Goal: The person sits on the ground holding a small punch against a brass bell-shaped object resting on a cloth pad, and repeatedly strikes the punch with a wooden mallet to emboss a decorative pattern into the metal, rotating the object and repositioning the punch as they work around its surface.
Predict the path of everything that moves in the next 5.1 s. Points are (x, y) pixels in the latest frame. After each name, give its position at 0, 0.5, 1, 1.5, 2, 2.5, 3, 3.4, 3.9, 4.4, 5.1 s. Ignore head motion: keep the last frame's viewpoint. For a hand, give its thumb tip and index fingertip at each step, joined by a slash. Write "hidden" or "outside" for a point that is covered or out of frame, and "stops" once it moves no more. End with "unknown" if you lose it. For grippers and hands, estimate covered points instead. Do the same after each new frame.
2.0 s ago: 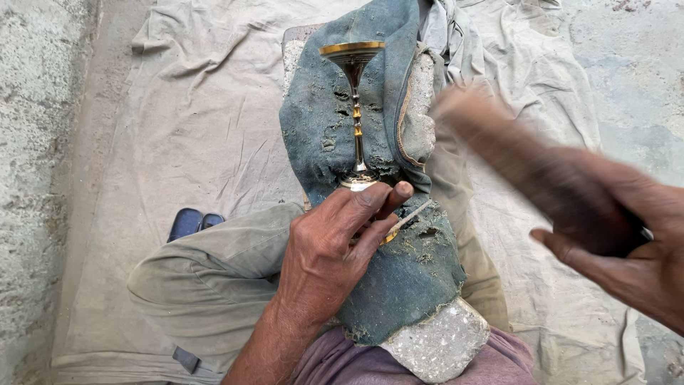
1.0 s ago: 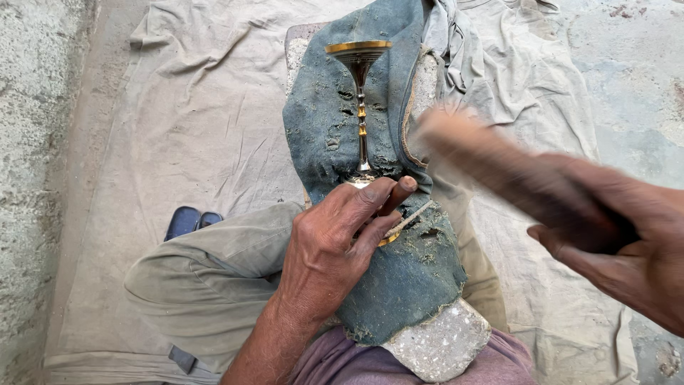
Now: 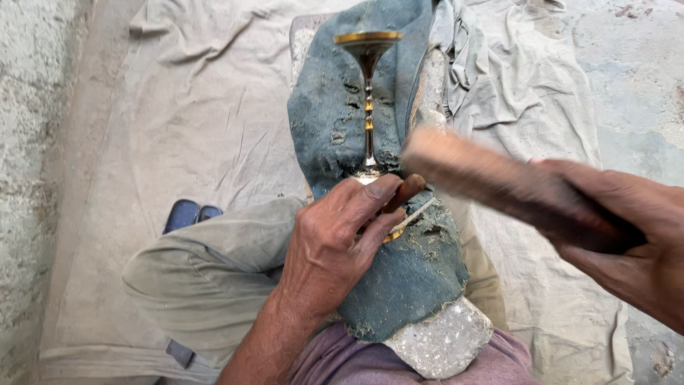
wooden mallet stick: (524, 192) (573, 153) (572, 168) (566, 255) (627, 177) (544, 157) (560, 178) (556, 179) (595, 135) (552, 167) (629, 110)
small metal punch: (402, 196) (401, 195) (408, 194) (280, 193) (355, 185) (387, 193) (393, 197) (395, 197) (399, 194) stops
left hand: (401, 218)/(397, 178) (398, 215)/(396, 176) (401, 218)/(398, 178) (307, 213)/(284, 179) (372, 209)/(354, 164) (391, 220)/(385, 175) (396, 224)/(389, 181) (395, 221)/(391, 177) (395, 220)/(392, 173) (392, 219)/(393, 178) (393, 215)/(394, 167)
right hand: (545, 238)/(547, 165) (554, 228)/(567, 183) (562, 233)/(551, 170) (490, 268)/(500, 252) (546, 223)/(557, 186) (612, 182)/(593, 132) (615, 190)/(606, 151) (608, 187)/(594, 143) (583, 177)/(580, 144) (603, 185)/(592, 142) (604, 180)/(607, 158)

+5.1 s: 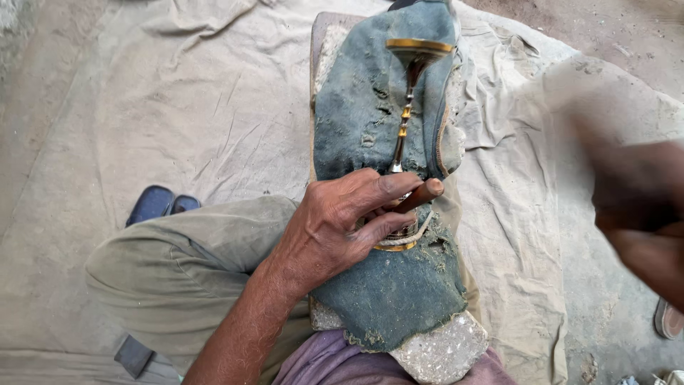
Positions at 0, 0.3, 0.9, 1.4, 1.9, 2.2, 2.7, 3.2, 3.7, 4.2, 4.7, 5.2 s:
wooden mallet stick: (609, 150) (532, 189) (509, 153) (541, 99) (586, 94) (506, 179) (618, 73) (551, 98) (532, 117) (543, 125) (568, 106) (552, 107)
small metal punch: (418, 198) (412, 200) (379, 195) (386, 196) (391, 199) (391, 207) (365, 194) (354, 180) (385, 182) (395, 185) stops
left hand: (407, 223)/(417, 176) (405, 223)/(412, 179) (394, 222)/(379, 181) (396, 220)/(379, 177) (398, 224)/(388, 179) (397, 229)/(391, 189) (386, 212)/(362, 184) (372, 204)/(353, 156) (394, 214)/(388, 160) (398, 220)/(397, 164) (396, 218)/(395, 164) (394, 218)/(394, 169)
right hand: (583, 208)/(587, 189) (589, 208)/(588, 180) (591, 168)/(579, 122) (583, 179)/(560, 162) (563, 182)/(550, 154) (577, 197)/(575, 159) (571, 168)/(573, 167) (559, 176)/(568, 129) (587, 178)/(574, 125) (581, 174)/(563, 144) (576, 177)/(579, 149) (566, 177)/(561, 143)

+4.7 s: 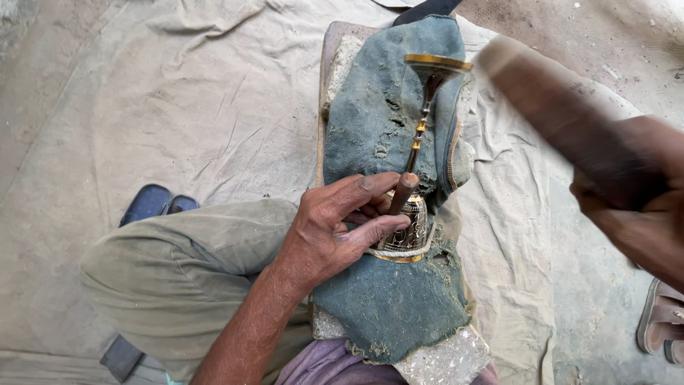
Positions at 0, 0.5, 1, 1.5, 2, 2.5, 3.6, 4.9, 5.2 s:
wooden mallet stick: (572, 126) (558, 126) (522, 181) (641, 97) (523, 186) (544, 170) (617, 122) (605, 114) (611, 119)
small metal punch: (402, 195) (400, 197) (398, 199) (397, 198) (399, 202) (396, 204) (403, 165) (429, 170) (430, 170)
left hand: (402, 229)/(405, 175) (400, 229)/(403, 180) (401, 227)/(398, 175) (400, 229)/(404, 179) (400, 229)/(403, 183) (399, 231)/(403, 187) (413, 197)/(410, 142) (422, 208)/(434, 146) (423, 205)/(433, 146)
right hand: (577, 195)/(581, 169) (569, 196)/(566, 162) (584, 202)/(562, 169) (593, 195)/(580, 157) (602, 196)/(583, 155) (605, 207)/(601, 176) (556, 204)/(564, 169) (571, 195)/(577, 162) (575, 207)/(564, 174)

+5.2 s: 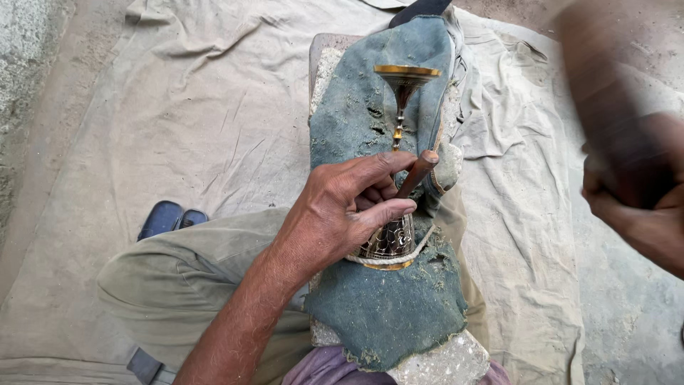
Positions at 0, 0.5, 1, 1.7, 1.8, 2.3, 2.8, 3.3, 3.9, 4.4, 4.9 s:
wooden mallet stick: (617, 107) (574, 134) (535, 164) (659, 105) (533, 150) (666, 127) (534, 126) (525, 148) (557, 102) (588, 80) (536, 131)
small metal punch: (416, 175) (415, 175) (412, 178) (408, 172) (405, 173) (405, 169) (400, 172) (398, 174) stops
left hand: (411, 211)/(416, 151) (409, 214)/(418, 152) (407, 213)/(414, 153) (404, 211)/(411, 152) (406, 209)/(409, 151) (403, 208)/(406, 147) (402, 210)/(402, 149) (403, 209)/(397, 150) (401, 212)/(400, 153) (401, 217)/(403, 157) (402, 216)/(405, 155)
right hand: (585, 202)/(569, 168) (586, 194)/(578, 164) (590, 191)/(581, 161) (582, 174)/(591, 154) (591, 186)/(587, 152) (595, 151)/(625, 118) (579, 178)/(571, 146) (583, 167)/(573, 133) (590, 165)/(589, 133) (602, 172)/(595, 131) (598, 177)/(587, 143)

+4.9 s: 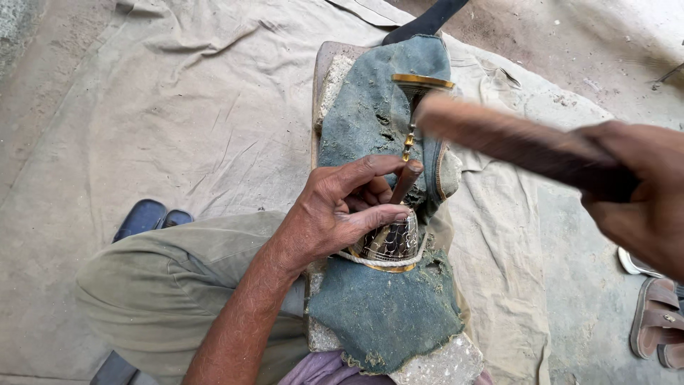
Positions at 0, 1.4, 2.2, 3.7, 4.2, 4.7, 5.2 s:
wooden mallet stick: (529, 145) (481, 266) (477, 334) (526, 198) (538, 194) (500, 223) (526, 204)
small metal punch: (405, 184) (324, 188) (348, 221) (395, 212) (404, 215) (406, 217) (412, 210)
left hand: (406, 220)/(412, 162) (337, 215)/(321, 169) (349, 248)/(345, 206) (398, 237)/(403, 190) (404, 240)/(406, 197) (408, 238)/(412, 191) (406, 237)/(415, 188)
right hand: (578, 191)/(569, 159) (463, 283)/(478, 254) (391, 244)/(391, 220) (506, 263)/(524, 201) (521, 255)/(533, 193) (501, 261)/(500, 198) (510, 255)/(521, 230)

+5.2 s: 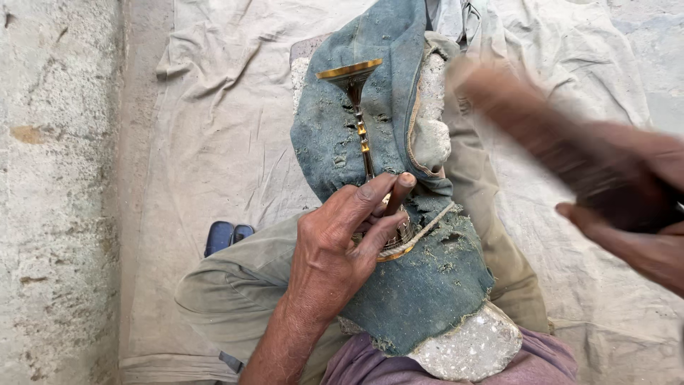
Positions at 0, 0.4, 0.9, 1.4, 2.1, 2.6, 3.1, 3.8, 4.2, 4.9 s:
wooden mallet stick: (561, 148) (535, 181) (538, 170) (530, 179) (656, 103) (525, 173) (640, 264) (591, 257) (594, 141) (540, 107)
small metal punch: (399, 195) (400, 194) (400, 192) (400, 195) (398, 192) (401, 198) (289, 240) (331, 224) (369, 195) (391, 185)
left hand: (401, 222)/(393, 173) (402, 221)/(395, 176) (405, 222)/(395, 175) (404, 220)/(396, 171) (403, 221)/(395, 172) (404, 222)/(395, 178) (318, 248)/(285, 224) (347, 238)/(324, 199) (384, 217)/(366, 173) (399, 214)/(384, 166)
right hand: (571, 207)/(579, 175) (576, 209)/(550, 157) (563, 207)/(548, 160) (561, 192)/(561, 148) (575, 189)/(587, 165) (552, 193)/(546, 131) (535, 257)/(553, 232) (504, 269)/(511, 249) (544, 219)/(557, 180) (584, 171)/(579, 138)

